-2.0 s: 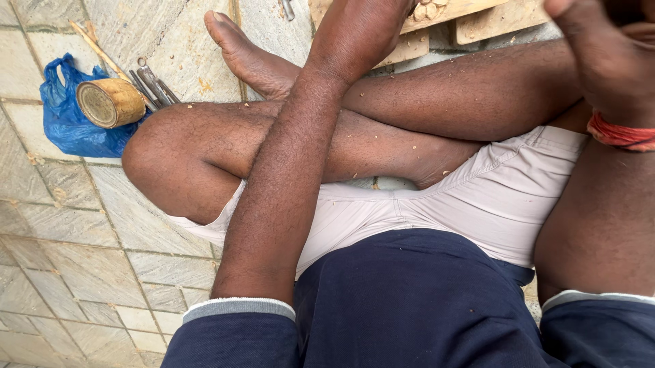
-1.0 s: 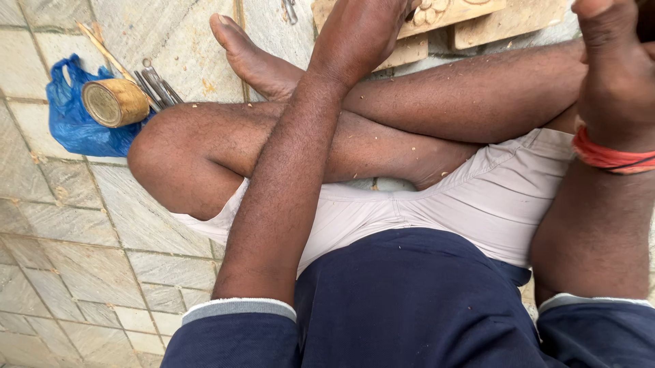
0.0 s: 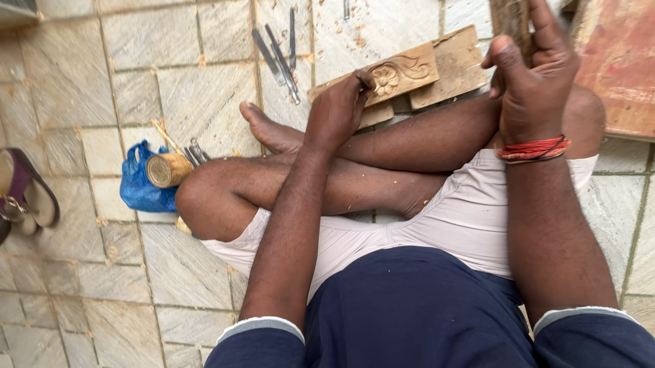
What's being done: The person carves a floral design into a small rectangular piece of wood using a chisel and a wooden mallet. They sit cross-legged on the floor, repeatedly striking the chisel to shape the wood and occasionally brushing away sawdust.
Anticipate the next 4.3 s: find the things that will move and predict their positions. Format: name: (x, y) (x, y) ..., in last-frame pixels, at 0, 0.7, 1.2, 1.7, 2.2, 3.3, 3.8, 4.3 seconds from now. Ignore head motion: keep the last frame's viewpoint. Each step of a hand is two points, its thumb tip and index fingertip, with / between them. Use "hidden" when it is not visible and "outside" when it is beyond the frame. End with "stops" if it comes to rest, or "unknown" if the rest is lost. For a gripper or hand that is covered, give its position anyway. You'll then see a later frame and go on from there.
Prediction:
dark metal chisel: (362, 86) (338, 83) (346, 94) (359, 59) (382, 58) (394, 66) (390, 66) (390, 69)
flat wooden mallet stick: (512, 26) (508, 2) (510, 16) (510, 32) (503, 39) (493, 51) (464, 58) (447, 62)
left hand: (368, 91)/(368, 81) (360, 88)/(354, 85) (363, 93)/(364, 88) (370, 75)/(365, 55) (381, 63)/(383, 43) (393, 65)/(396, 59) (386, 69)/(389, 52) (380, 68)/(389, 53)
right hand: (495, 38)/outside (497, 46)/outside (494, 42)/outside (492, 43)/(516, 4) (483, 44)/(506, 12) (472, 59)/(480, 32) (469, 85)/(477, 44) (461, 93)/(468, 51)

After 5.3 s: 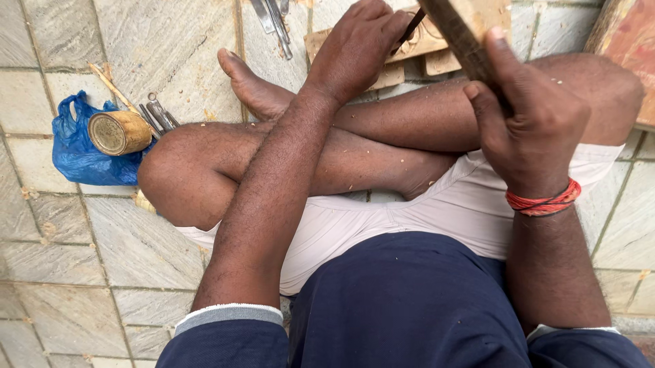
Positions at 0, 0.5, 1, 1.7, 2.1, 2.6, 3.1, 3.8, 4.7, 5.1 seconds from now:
dark metal chisel: (408, 31) (411, 38) (402, 29) (389, 17) (401, 23) (410, 34) (388, 13) (375, 39) (362, 24) (364, 21)
flat wooden mallet stick: (463, 43) (446, 33) (509, 45) (528, 43) (542, 54) (492, 49) (513, 31) (514, 31) (512, 39) (509, 36)
left hand: (389, 33)/(404, 25) (391, 41)/(403, 33) (389, 55)/(399, 48) (396, 41)/(393, 20) (395, 41)/(398, 23) (386, 42)/(403, 22) (403, 18)/(394, 17) (393, 41)/(397, 35) (386, 34)/(378, 26) (386, 33)/(376, 22)
right hand: (468, 86)/(492, 42) (469, 96)/(490, 61) (490, 87)/(534, 46) (508, 71)/(554, 32) (515, 88)/(576, 47) (478, 100)/(521, 59) (499, 61)/(539, 15) (499, 57)/(537, 14) (499, 58)/(533, 17) (496, 59)/(528, 15)

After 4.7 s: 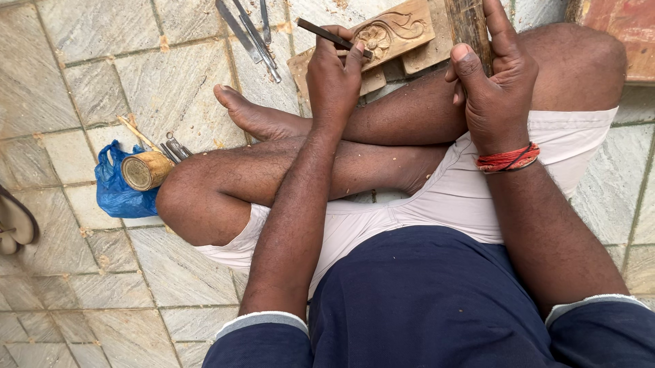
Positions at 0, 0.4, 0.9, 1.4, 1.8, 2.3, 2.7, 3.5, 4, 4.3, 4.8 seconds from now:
dark metal chisel: (335, 39) (335, 36) (335, 34) (344, 31) (352, 30) (361, 29) (363, 31) (359, 30) (365, 31) (363, 31) (359, 31)
flat wooden mallet stick: (468, 29) (462, 27) (438, 19) (433, 23) (445, 27) (408, 23) (417, 24) (504, 32) (499, 35) (471, 40) (410, 25)
left hand: (359, 43)/(350, 37) (358, 43)/(347, 34) (358, 41)/(349, 33) (362, 40)/(352, 30) (368, 42)/(356, 27) (373, 44)/(362, 29) (374, 45)/(361, 26) (374, 41)/(365, 30) stops
right hand: (458, 49)/(486, 4) (454, 51)/(478, 4) (423, 28)/(441, 39) (406, 35)/(415, 23) (412, 33)/(421, 29) (419, 33)/(424, 26) (425, 32)/(438, 33) (466, 24)/(467, 38) (454, 32)/(459, 35) (429, 39)/(438, 36) (424, 39)/(430, 29)

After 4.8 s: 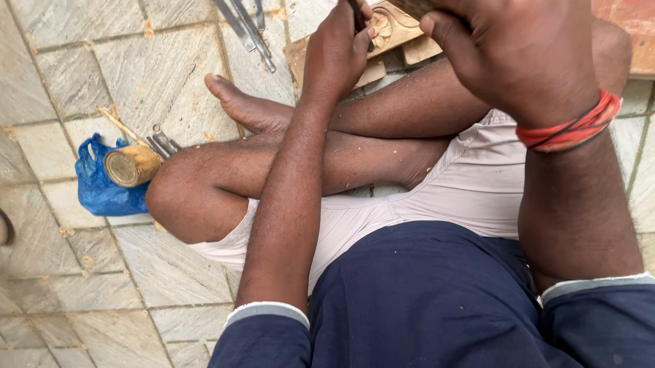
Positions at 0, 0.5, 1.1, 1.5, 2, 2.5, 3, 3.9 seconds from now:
dark metal chisel: (359, 17) (354, 17) (353, 16) (361, 9) (360, 5) (336, 10) outside (197, 4)
flat wooden mallet stick: (420, 8) (508, 6) (517, 10) (508, 9) (507, 6) (509, 5) outside outside
left hand: (373, 31)/(363, 18) (364, 20)/(354, 7) (368, 22)/(358, 14) (369, 20)/(360, 7) (375, 13)/(364, 3) (357, 18)/(350, 11) (235, 13)/(216, 10) (255, 27)/(238, 35)
right hand: (434, 23)/(440, 13) outside/(478, 8) outside outside outside outside outside outside

